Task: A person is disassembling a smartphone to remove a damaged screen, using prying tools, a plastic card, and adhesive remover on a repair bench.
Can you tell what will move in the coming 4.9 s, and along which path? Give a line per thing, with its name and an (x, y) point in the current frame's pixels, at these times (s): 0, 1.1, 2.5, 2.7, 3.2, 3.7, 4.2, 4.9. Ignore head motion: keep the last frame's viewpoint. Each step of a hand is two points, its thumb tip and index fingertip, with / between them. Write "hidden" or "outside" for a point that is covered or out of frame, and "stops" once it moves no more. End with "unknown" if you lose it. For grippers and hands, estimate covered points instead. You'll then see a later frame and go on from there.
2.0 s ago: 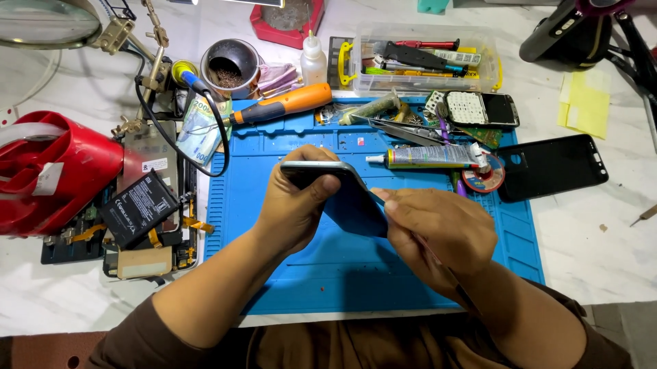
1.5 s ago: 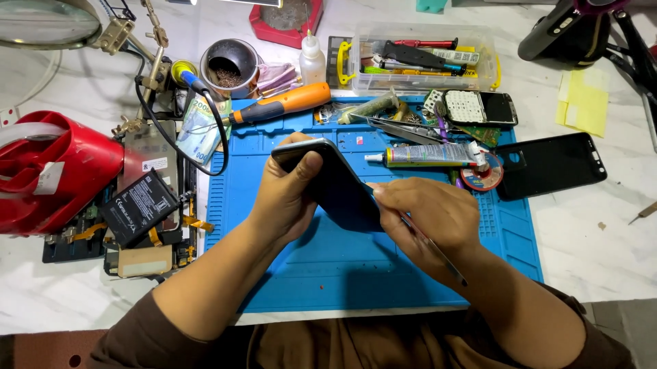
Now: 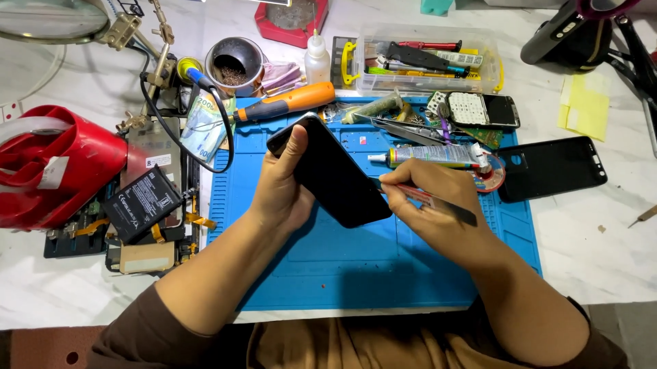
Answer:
blue smartphone: (332, 172) (327, 170) (354, 215) (353, 215) (349, 215) (344, 217) (345, 213) (338, 202)
flat metal prying tool with red label: (426, 199) (416, 204) (452, 230) (455, 231) (447, 231) (443, 234) (434, 246) (399, 277)
left hand: (303, 128)/(310, 138) (297, 123)/(305, 132) (347, 183)/(347, 180) (349, 184)/(350, 183) (343, 179)/(345, 181) (340, 178)/(344, 181) (339, 180)/(339, 178) (335, 169)/(330, 177)
right hand: (384, 187)/(382, 182) (389, 191)/(393, 199) (394, 203)/(404, 191) (396, 203)/(405, 194) (391, 203)/(401, 196) (385, 200)/(401, 200) (391, 211)/(393, 207) (370, 220)/(368, 218)

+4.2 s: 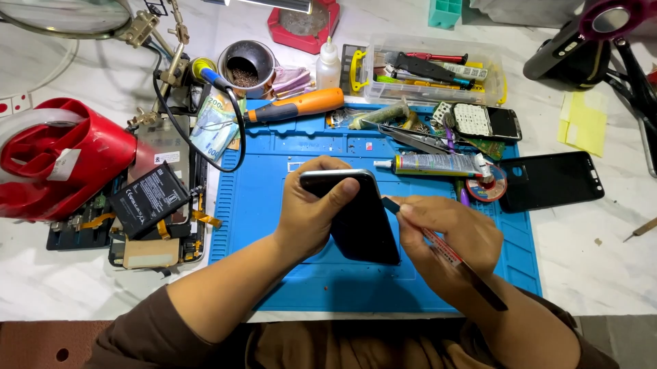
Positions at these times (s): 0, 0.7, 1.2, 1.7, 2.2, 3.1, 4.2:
blue smartphone: (357, 216) (350, 206) (351, 206) (351, 208) (355, 210) (335, 182) (294, 220)
flat metal prying tool with red label: (446, 252) (411, 281) (412, 282) (437, 253) (447, 249) hidden (405, 257)
left hand: (354, 184)/(352, 182) (349, 173)/(343, 180) (350, 179)/(341, 183) (355, 190)/(339, 194) (354, 184)/(345, 188) (317, 150)/(317, 154) (279, 137)/(327, 164)
right hand: (403, 216)/(406, 212) (383, 224)/(382, 222) (380, 218)/(386, 217) (385, 211)/(393, 212) (387, 214)/(394, 212) (417, 265)/(430, 269) (359, 242)/(357, 238)

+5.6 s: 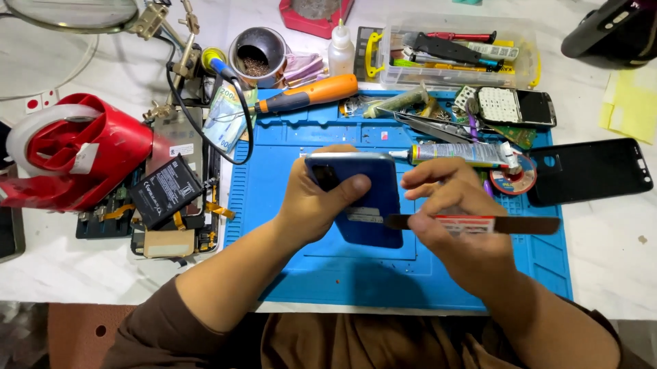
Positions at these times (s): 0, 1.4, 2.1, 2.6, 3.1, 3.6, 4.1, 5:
blue smartphone: (359, 200) (370, 211) (359, 195) (356, 190) (353, 188) (351, 188) (349, 200) (365, 176)
flat metal prying tool with red label: (470, 223) (495, 250) (466, 219) (456, 212) (448, 208) (445, 212) (436, 226) (461, 199)
left hand: (365, 180)/(363, 168) (382, 207)/(381, 194) (357, 167)/(355, 157) (351, 156)/(353, 155) (348, 151)/(351, 152) (346, 145)/(345, 149) (341, 154)/(340, 160) (340, 144)/(352, 136)
right hand: (408, 219)/(413, 223) (431, 216)/(437, 213) (409, 192)/(414, 200) (404, 193)/(407, 201) (398, 197)/(401, 205) (396, 205)/(401, 215) (397, 236)/(405, 248) (409, 211)/(408, 214)

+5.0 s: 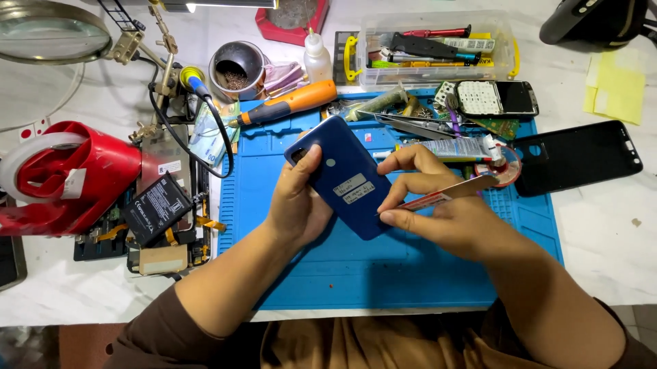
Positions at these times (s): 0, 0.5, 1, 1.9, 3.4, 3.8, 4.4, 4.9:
blue smartphone: (344, 178) (370, 194) (384, 204) (369, 211) (364, 231) (366, 233) (361, 235) (391, 239)
flat metal prying tool with red label: (439, 195) (454, 184) (454, 191) (390, 205) (413, 223) (417, 226) (393, 230) hidden
folded purple banknotes: (284, 77) (284, 77) (284, 77) (284, 77) (232, 154) (223, 137) (215, 132) (214, 133)
left hand: (317, 148)/(330, 138) (345, 165)/(339, 156) (373, 187)/(362, 183) (327, 133)/(307, 90) (251, 189)/(225, 161) (255, 172)/(220, 148) (271, 180)/(247, 128) (324, 203)/(329, 164)
right hand: (389, 210)/(389, 213) (403, 203)/(407, 209) (408, 206)/(410, 210) (391, 213)/(397, 214) (389, 231)/(396, 238) (391, 233)/(399, 240) (385, 233)/(392, 235) (406, 223)/(420, 237)

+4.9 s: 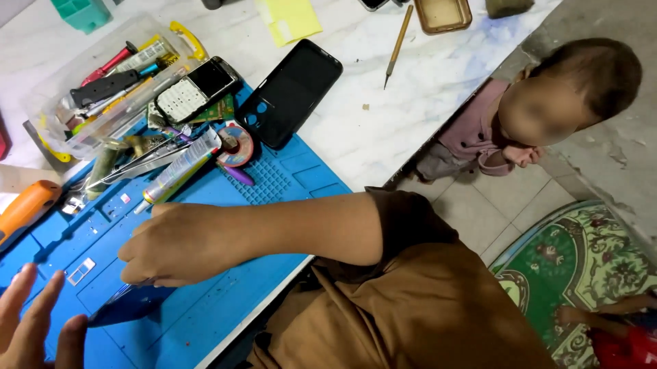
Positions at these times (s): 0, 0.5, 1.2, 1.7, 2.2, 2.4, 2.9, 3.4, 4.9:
blue smartphone: (133, 300) (128, 292) (100, 318) (76, 341) (84, 330) (91, 322) (89, 318) (98, 325) (109, 306)
flat metal prying tool with red label: hidden hidden (119, 301) (111, 330) (103, 303) (113, 287) (116, 286) (115, 299) (129, 274)
left hand: (74, 310)/(52, 273) (143, 303)/(121, 271) (129, 308)/(124, 302) (117, 325)/(119, 312) (122, 320)/(115, 314) (124, 319)/(107, 308) (116, 320)/(100, 305) (123, 327)/(106, 306) (123, 308)/(107, 302)
right hand: (147, 272)/(168, 273) (145, 274)/(160, 268) (109, 308)/(97, 313) (85, 317)/(88, 332) (68, 323)/(55, 327) (65, 321)/(65, 322) (71, 329)/(77, 327) (71, 338)/(93, 333) (96, 298)/(117, 298)

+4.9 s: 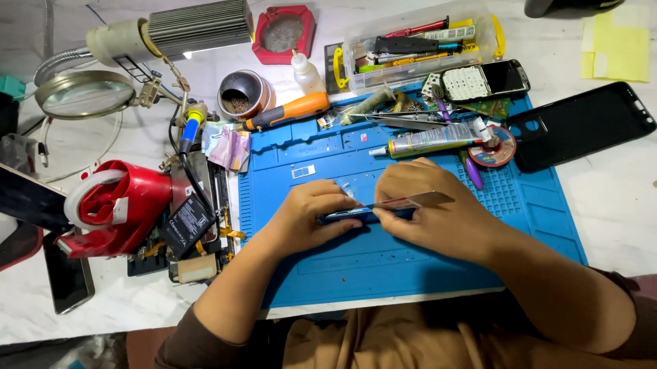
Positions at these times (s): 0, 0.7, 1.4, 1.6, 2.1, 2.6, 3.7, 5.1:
blue smartphone: (368, 213) (363, 213) (378, 220) (378, 217) (374, 212) (364, 205) (360, 205) (356, 203)
flat metal prying tool with red label: (411, 201) (410, 194) (417, 193) (410, 184) (418, 176) (412, 179) (416, 176) (406, 181)
small translucent squeeze bottle: (307, 75) (307, 75) (310, 76) (311, 76) (325, 129) (311, 168) (303, 164) (300, 163)
left hand: (363, 221)/(360, 209) (361, 221)/(359, 204) (323, 84)/(290, 48) (322, 79)/(302, 57) (335, 135)/(328, 107) (320, 175)/(330, 156) (310, 165)/(321, 157) (307, 163)/(317, 158)
right hand: (374, 203)/(389, 212) (371, 207)/(384, 211) (387, 209)/(391, 212) (387, 204)/(387, 204) (386, 198)/(380, 194) (374, 197)/(372, 195) (377, 191)/(381, 189) (369, 185)/(368, 194)

